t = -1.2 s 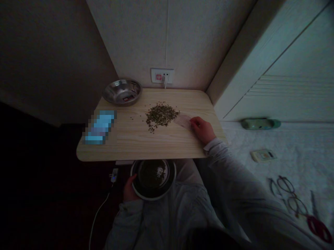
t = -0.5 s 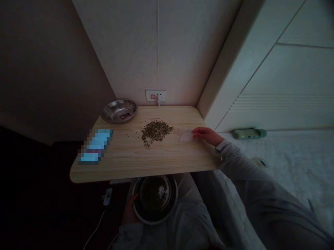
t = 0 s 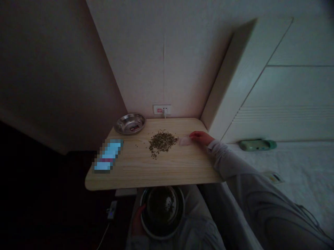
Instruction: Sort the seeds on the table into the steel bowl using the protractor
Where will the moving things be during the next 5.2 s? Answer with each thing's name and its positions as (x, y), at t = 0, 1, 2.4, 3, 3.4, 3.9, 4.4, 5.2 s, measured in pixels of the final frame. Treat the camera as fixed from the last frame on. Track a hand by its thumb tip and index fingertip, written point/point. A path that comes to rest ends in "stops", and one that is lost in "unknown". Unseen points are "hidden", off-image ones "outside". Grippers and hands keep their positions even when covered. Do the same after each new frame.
clear plastic protractor: (185, 141) (158, 146) (158, 155) (155, 154) (148, 162) (151, 170) (157, 170) (169, 172)
left hand: (148, 206)/(148, 206) (148, 206)/(150, 204) (142, 208)/(142, 206) (142, 208)/(142, 205) (140, 209)/(141, 207) (139, 209)/(139, 208) (140, 208)/(142, 205) (144, 205)/(146, 203)
right hand: (192, 138)/(191, 138) (166, 148)/(163, 146) (166, 153)/(162, 152) (163, 154)/(161, 152) (157, 159)/(153, 157) (159, 165)/(156, 164) (167, 166)/(163, 165) (181, 173)/(178, 171)

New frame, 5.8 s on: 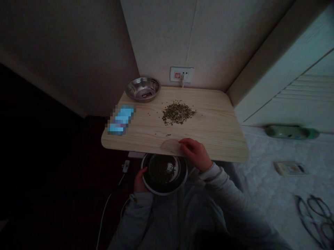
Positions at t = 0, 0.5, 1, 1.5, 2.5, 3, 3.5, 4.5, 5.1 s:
clear plastic protractor: (171, 145) (159, 127) (151, 135) (159, 141) (176, 135) (174, 138) (173, 142) (174, 140) (178, 134)
steel bowl containing green seeds: (164, 172) (160, 171) (157, 171) (158, 171) (167, 173) stops
left hand: (149, 168)/(150, 165) (144, 169)/(146, 166) (141, 168)/(143, 165) (142, 168)/(144, 165) (151, 168)/(154, 166) stops
right hand: (183, 146)/(180, 144) (169, 129)/(166, 126) (160, 134)/(158, 132) (171, 140)/(168, 138) (188, 135)/(184, 134) (186, 137)/(183, 136) (184, 140)/(181, 139) (186, 139)/(182, 137) (188, 135)/(185, 132)

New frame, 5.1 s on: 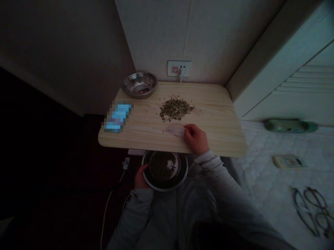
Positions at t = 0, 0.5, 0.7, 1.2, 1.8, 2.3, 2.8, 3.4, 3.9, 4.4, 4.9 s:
clear plastic protractor: (176, 130) (172, 131) (169, 131) (160, 137) (160, 138) (161, 147) (178, 126) (175, 132) (174, 137) (172, 142) (173, 142)
right hand: (186, 131)/(183, 128) (183, 131)/(180, 129) (180, 132)/(177, 129) (171, 135)/(167, 133) (171, 136)/(167, 134) (170, 143)/(166, 142) (189, 128)/(185, 125) (186, 131)/(183, 129) (185, 134)/(181, 132) (183, 139)/(180, 138) (184, 139)/(180, 136)

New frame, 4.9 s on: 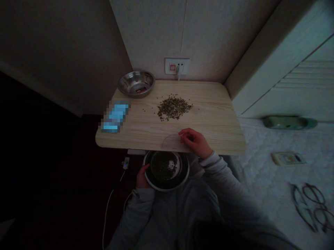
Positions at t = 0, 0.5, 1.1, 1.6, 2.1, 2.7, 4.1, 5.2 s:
clear plastic protractor: (172, 142) (157, 135) (194, 120) (205, 110) (175, 111) (174, 113) (167, 129) (166, 139)
right hand: (182, 138)/(178, 136) (166, 144)/(160, 139) (202, 129)/(199, 124) (215, 109)/(212, 105) (183, 114)/(181, 109) (184, 117)/(181, 112) (180, 131)/(175, 125) (178, 140)/(173, 135)

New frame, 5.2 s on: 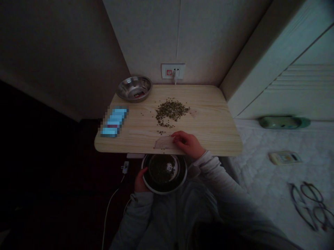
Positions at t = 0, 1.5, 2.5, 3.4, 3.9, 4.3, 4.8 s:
clear plastic protractor: (164, 142) (169, 130) (166, 132) (166, 136) (166, 137) (164, 139) (164, 142)
right hand: (176, 143)/(172, 138) (181, 132)/(177, 126) (178, 135)/(174, 129) (179, 137)/(174, 131) (178, 138)/(173, 132) (176, 139)/(171, 135) (176, 141)/(172, 136)

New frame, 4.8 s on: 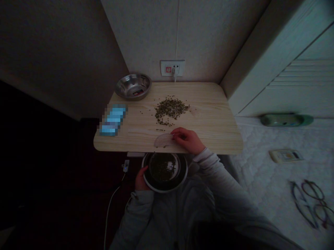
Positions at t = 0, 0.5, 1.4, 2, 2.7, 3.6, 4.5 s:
clear plastic protractor: (164, 140) (163, 144) (168, 129) (160, 138) (179, 133) (179, 133) (169, 121)
right hand: (176, 139)/(171, 135) (175, 141)/(170, 138) (179, 131)/(176, 129) (170, 144)/(164, 142) (185, 143)/(180, 139) (185, 142)/(181, 139) (179, 125)/(176, 119)

